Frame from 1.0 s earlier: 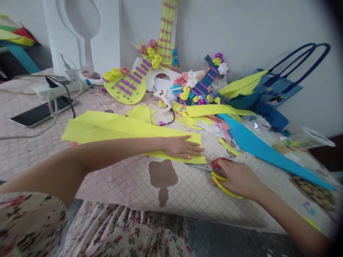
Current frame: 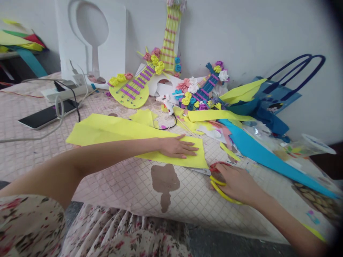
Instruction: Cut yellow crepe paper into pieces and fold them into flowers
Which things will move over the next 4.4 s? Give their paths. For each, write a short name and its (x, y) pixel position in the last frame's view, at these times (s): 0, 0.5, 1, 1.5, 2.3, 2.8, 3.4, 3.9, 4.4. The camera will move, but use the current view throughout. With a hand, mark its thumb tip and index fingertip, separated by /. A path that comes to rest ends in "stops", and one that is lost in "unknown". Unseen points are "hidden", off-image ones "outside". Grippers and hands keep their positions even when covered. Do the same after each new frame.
red and yellow handled scissors: (214, 176) (214, 177) (209, 175) (210, 176) (206, 176) (202, 174) (201, 174) (195, 172) (194, 171)
right hand: (212, 183)/(215, 173) (213, 184)/(216, 175) (207, 182)/(210, 172) (208, 184)/(211, 173) (203, 183)/(207, 172) (198, 181)/(202, 169) (198, 182)/(202, 170) (191, 178)/(197, 169) (190, 177)/(197, 168)

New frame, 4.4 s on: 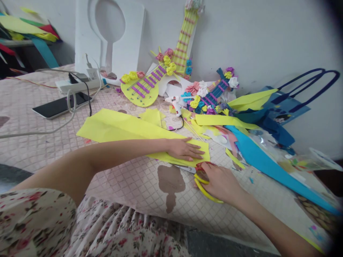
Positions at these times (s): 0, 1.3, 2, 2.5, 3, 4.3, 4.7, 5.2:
red and yellow handled scissors: (199, 174) (208, 177) (205, 177) (205, 178) (199, 175) (195, 176) (189, 173) (189, 173)
large yellow crepe paper sheet: (143, 132) (153, 135) stops
left hand: (192, 161)/(204, 162) (203, 159)/(212, 157) (185, 156)/(196, 155) stops
right hand: (195, 180)/(202, 172) (205, 183)/(208, 174) (200, 182)/(205, 172) (201, 183)/(205, 172) (196, 180)/(201, 170) (192, 180)/(197, 170) (185, 178)/(191, 168) (185, 179)/(191, 168)

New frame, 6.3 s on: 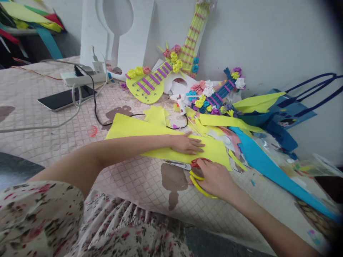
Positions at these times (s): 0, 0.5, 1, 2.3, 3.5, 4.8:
red and yellow handled scissors: (195, 172) (194, 172) (193, 170) (191, 170) (188, 170) (183, 168)
large yellow crepe paper sheet: (166, 133) (172, 149) (174, 151) (173, 151) (174, 150) (174, 144)
left hand: (195, 155)/(204, 154) (189, 148)/(198, 146) (178, 149)/(188, 148) (178, 148)/(188, 148) (178, 147)/(189, 146) (163, 146)/(174, 145)
right hand: (191, 177)/(197, 168) (192, 176)/(198, 168) (190, 175)/(195, 165) (187, 175)/(192, 165) (183, 177)/(190, 165) (179, 175)/(185, 163)

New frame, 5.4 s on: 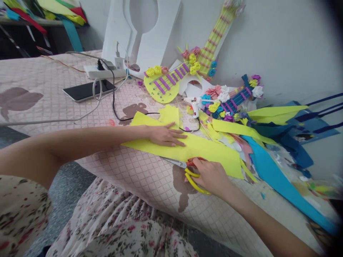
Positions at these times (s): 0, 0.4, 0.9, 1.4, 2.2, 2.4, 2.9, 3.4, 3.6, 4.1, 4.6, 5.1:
red and yellow handled scissors: (190, 170) (187, 168) (185, 167) (180, 164) (174, 163) (173, 163) (180, 163) (178, 163) (178, 164) (177, 163) (172, 161) (169, 159)
large yellow crepe paper sheet: (186, 146) (187, 144) (187, 144) (186, 143) (186, 143) (186, 143) (195, 144) (196, 144) (196, 144) (189, 142) stops
left hand: (175, 147)/(187, 147) (175, 147)/(187, 147) (175, 147)/(187, 148) (175, 148)/(186, 148) (175, 147)/(185, 149) (175, 147)/(185, 148) (183, 148)/(192, 147) (184, 148)/(193, 148) (185, 148)/(194, 146) (162, 137)/(174, 137) stops
right hand: (185, 176)/(192, 165) (183, 175)/(190, 163) (180, 175)/(188, 164) (175, 171)/(184, 160) (169, 169)/(179, 159) (169, 168)/(178, 159) (176, 171)/(185, 160) (172, 169)/(182, 160) (172, 171)/(182, 161) (172, 169)/(181, 158) (168, 167)/(176, 157) (163, 164)/(174, 155)

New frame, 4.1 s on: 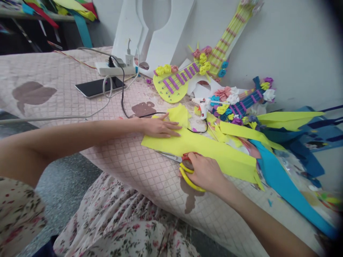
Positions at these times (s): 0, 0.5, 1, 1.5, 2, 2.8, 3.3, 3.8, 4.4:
red and yellow handled scissors: (185, 164) (180, 162) (177, 159) (175, 160) (171, 158) (194, 180) (197, 181) stops
large yellow crepe paper sheet: (197, 143) (197, 143) (196, 143) (196, 143) (195, 142) (197, 148) (202, 149) (210, 140) (259, 144)
left hand: (170, 137)/(182, 138) (170, 138)/(181, 138) (170, 137)/(181, 138) (170, 138)/(181, 138) (170, 138)/(181, 138) (172, 136)/(181, 135) (180, 143)/(182, 141) (179, 147)/(177, 148) (186, 145)/(182, 145)
right hand: (179, 170)/(188, 159) (175, 167)/(183, 158) (171, 165)/(181, 156) (169, 165)/(179, 156) (165, 164)/(176, 155) (196, 186)/(196, 177) (218, 148)/(216, 144) (231, 142)/(231, 144) (267, 131)/(266, 132)

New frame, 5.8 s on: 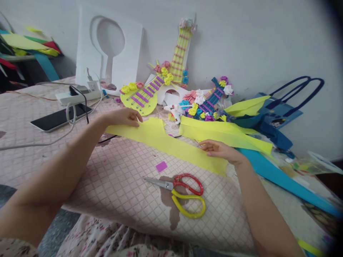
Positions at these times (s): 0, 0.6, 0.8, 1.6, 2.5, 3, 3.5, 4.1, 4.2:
yellow crepe paper strip: (169, 145) (169, 144) (169, 145) (162, 141) (175, 148) (185, 149) (196, 160) (181, 145) (181, 144)
small purple paper scrap: (161, 166) (160, 166) (160, 167) hidden (174, 128) (174, 128) (174, 128) hidden hidden
left hand: (139, 127)/(141, 124) (141, 127)/(142, 124) (141, 128)/(143, 125) (144, 132)/(149, 129) (142, 131)/(144, 130) (144, 129)/(146, 128) (167, 146)/(168, 142) (160, 114)/(170, 127) (165, 119)/(171, 130)
right hand: (205, 152)/(200, 145) (167, 167)/(164, 164) (164, 165)/(163, 165) (170, 137)/(169, 129) (226, 152)/(224, 154) (222, 146)/(220, 146) (190, 151)/(188, 152) (185, 145)/(187, 149) (186, 145)/(188, 148)

